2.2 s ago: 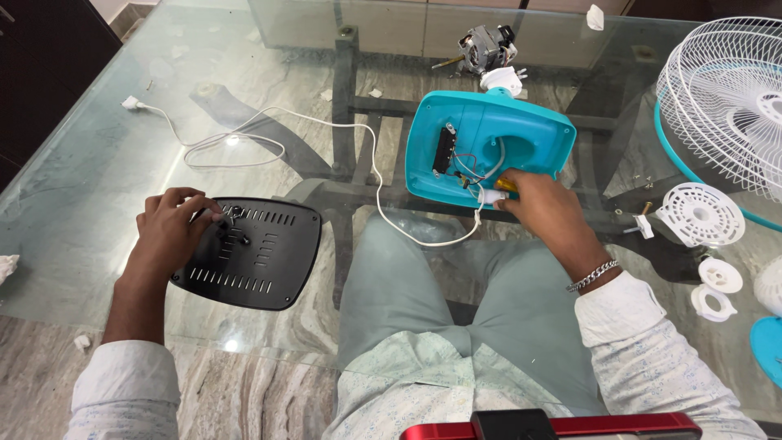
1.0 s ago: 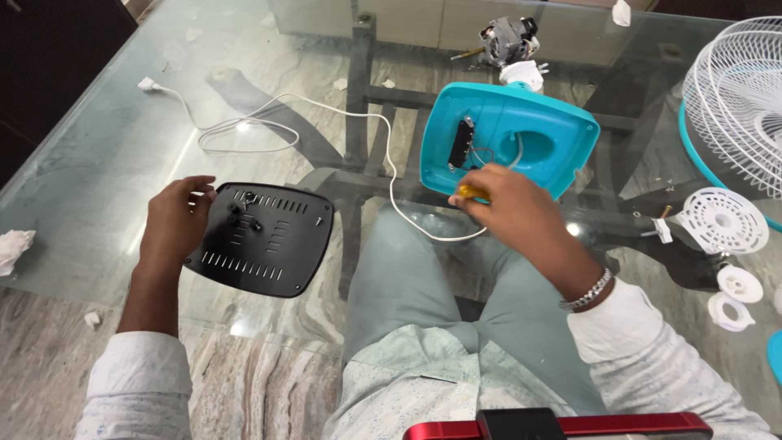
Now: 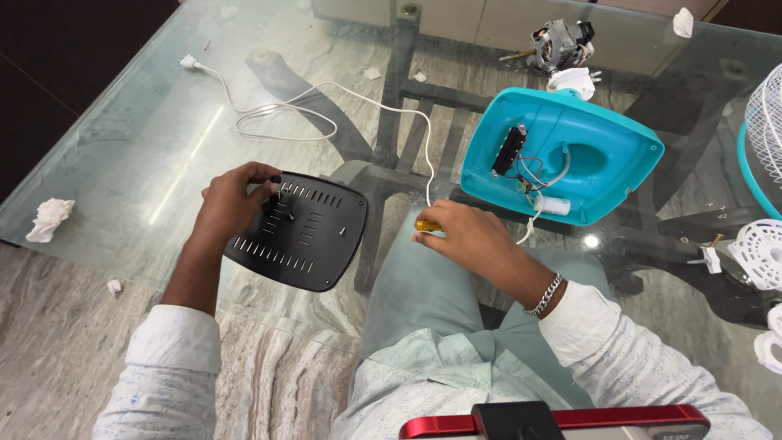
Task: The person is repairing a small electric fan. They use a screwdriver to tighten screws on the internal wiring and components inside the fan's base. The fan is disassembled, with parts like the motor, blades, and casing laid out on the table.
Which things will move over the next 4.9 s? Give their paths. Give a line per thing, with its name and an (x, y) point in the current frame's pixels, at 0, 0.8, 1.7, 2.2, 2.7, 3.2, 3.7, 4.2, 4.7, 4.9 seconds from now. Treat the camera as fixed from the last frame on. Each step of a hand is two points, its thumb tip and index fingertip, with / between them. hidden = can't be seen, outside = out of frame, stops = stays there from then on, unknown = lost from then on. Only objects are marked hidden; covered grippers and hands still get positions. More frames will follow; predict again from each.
yellow-handled screwdriver: (428, 225) (428, 228) (406, 218) (424, 214) (570, 192) (591, 209) (602, 204) (640, 185) (629, 192) (637, 184)
white cylindrical capacitor: (555, 205) (555, 205) (555, 205) (555, 205) (556, 204) (556, 203) (563, 199) (592, 188) (582, 198) (587, 188)
white power cord with plug: (326, 84) (326, 84) (326, 84) (326, 84) (326, 84) (326, 84) (326, 84) (405, 87) stops
left hand: (275, 187)/(274, 175) (269, 187)/(276, 175) (289, 182)/(283, 182) (315, 168)/(314, 165) (483, 216)/(476, 208) (540, 223)/(533, 214) (537, 219)/(524, 220) (579, 201)/(564, 186) (587, 159)/(582, 138) (591, 145)/(579, 128)
right hand: (413, 240)/(423, 226) (416, 243)/(425, 228) (396, 229)/(400, 215) (410, 224)/(418, 212) (551, 201)/(561, 187) (580, 218)/(591, 200) (585, 213)/(599, 194) (615, 196)/(628, 172) (605, 202)/(619, 190) (613, 195)/(627, 181)

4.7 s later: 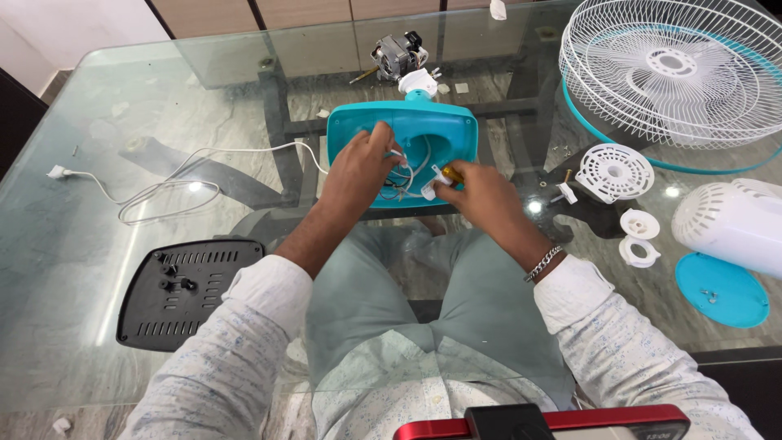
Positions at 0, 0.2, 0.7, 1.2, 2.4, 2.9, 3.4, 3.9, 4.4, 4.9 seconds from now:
yellow-handled screwdriver: (451, 174) (451, 166) (450, 156) (437, 150) (436, 154) (429, 162) (421, 165) stops
white cylindrical capacitor: (434, 187) (433, 178) (430, 166) (420, 152) (413, 154) (404, 165) (401, 158) stops
left hand: (402, 159)/(387, 144) (401, 146)/(382, 136) (398, 137)/(376, 128) (395, 144)/(388, 132) (412, 167)/(400, 144) (407, 157)/(384, 137) (401, 148)/(383, 135) (401, 149)/(385, 137) (399, 146)/(388, 144) (399, 152)/(405, 133)
right hand: (434, 188)/(446, 173) (435, 181)/(447, 164) (429, 173)/(441, 149) (419, 153)/(426, 132) (414, 169)/(441, 141) (405, 181)/(424, 150) (403, 171)/(415, 154) (405, 172)/(412, 152) (402, 170)/(407, 147) (403, 172)/(407, 147)

